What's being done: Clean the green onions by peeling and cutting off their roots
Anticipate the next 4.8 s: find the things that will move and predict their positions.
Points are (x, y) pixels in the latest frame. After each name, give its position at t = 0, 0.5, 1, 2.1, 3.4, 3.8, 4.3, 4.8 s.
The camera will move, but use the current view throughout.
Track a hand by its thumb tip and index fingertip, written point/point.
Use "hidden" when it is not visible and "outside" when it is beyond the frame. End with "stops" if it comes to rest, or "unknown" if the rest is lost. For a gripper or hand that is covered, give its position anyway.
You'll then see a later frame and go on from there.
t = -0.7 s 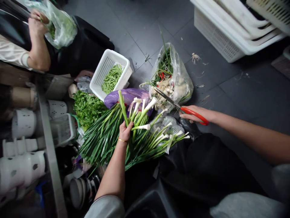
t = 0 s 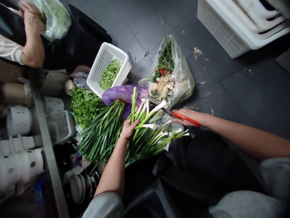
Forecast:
red and grey handled scissors: (174, 115) (171, 115) (185, 99) (166, 110) (184, 101) (176, 106) (173, 112) (172, 112)
handful of green onions: (129, 127) (130, 126) (144, 138) hidden hidden hidden hidden hidden
left hand: (139, 121)/(139, 122) (142, 119)/(142, 120) (154, 133)/(150, 128) (134, 115)/(133, 115) (147, 109)/(146, 111) (143, 108)/(141, 108) stops
right hand: (171, 121)/(174, 120) (169, 122)/(172, 122) (178, 106)/(186, 108) (167, 117)/(173, 116) (179, 105)/(178, 105) (180, 112)/(181, 112) (175, 117)/(177, 116) (172, 117)/(175, 116)

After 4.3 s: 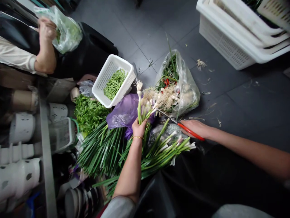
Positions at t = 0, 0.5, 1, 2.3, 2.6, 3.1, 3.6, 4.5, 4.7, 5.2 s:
red and grey handled scissors: (179, 124) (177, 124) (182, 119) (184, 117) (189, 114) (182, 121) (180, 123) (189, 114) (184, 117) (186, 114)
left hand: (146, 119)/(143, 117) (147, 118)/(145, 118) (146, 117)/(143, 117) (150, 122)/(149, 121) (146, 116)/(147, 117) (150, 120)/(148, 121) (151, 120)/(149, 119) (150, 118)/(148, 119) (150, 119)/(148, 120) (152, 117)/(152, 120)
right hand: (181, 130)/(183, 129) (177, 130)/(180, 129) (182, 125)/(186, 124) (184, 125)/(186, 124) (186, 119)/(189, 120) (186, 121)/(188, 123) (179, 129)/(183, 128) (185, 119)/(188, 123) (183, 122)/(188, 123) (184, 119)/(189, 122)

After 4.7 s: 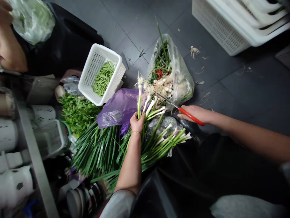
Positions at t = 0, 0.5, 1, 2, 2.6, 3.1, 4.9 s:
red and grey handled scissors: (179, 109) (181, 106) (178, 116) hidden (190, 104) (189, 111) (161, 206)
handful of green onions: (138, 123) (140, 122) (141, 124) (145, 124) (143, 134) (149, 137) outside
left hand: (144, 114)/(142, 115) (146, 112)/(146, 115) (147, 113)/(147, 115) (154, 115)/(154, 118) (150, 127)/(145, 124) (157, 135)/(155, 126) unknown
right hand: (179, 115)/(183, 115) (179, 111)/(184, 114) (178, 123)/(183, 122) unknown

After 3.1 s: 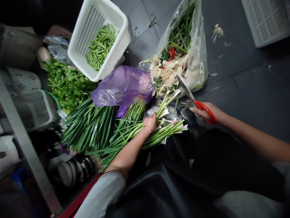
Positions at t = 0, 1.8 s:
red and grey handled scissors: (196, 103) (154, 188)
handful of green onions: (147, 124) outside
right hand: (190, 109)/(197, 112) (166, 174)/(176, 171)

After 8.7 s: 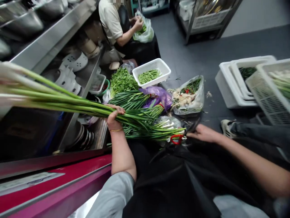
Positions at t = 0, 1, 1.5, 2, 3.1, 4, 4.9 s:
red and grey handled scissors: (174, 139) (184, 147) (189, 152) (198, 104) (186, 110) (182, 105) (194, 104)
handful of green onions: (106, 111) (65, 61) outside hidden (150, 63) (154, 68) (144, 77)
right hand: (185, 135)/(186, 135) (182, 168)/(182, 172) (196, 162)/(194, 157) (199, 112)/(195, 109) (185, 114)/(185, 113) (181, 107)/(182, 108) (191, 107)/(190, 107)

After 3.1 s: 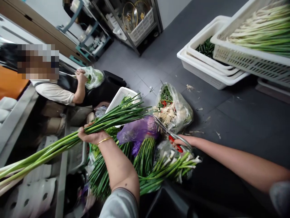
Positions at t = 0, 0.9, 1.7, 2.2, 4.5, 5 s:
red and grey handled scissors: (171, 136) (163, 133) (173, 129) (137, 130) (169, 134) (141, 141)
handful of green onions: (84, 133) (89, 139) (93, 146) (114, 132) hidden (115, 142)
left hand: (83, 128)/(85, 129) (88, 139)/(91, 138) (89, 144)/(91, 143) (110, 127)/(113, 125) unknown
right hand: (172, 145)/(171, 143) (161, 141)/(163, 141) (170, 140)/(169, 137) (134, 143)/(131, 138) (170, 140)/(169, 138) (137, 152)/(139, 149)

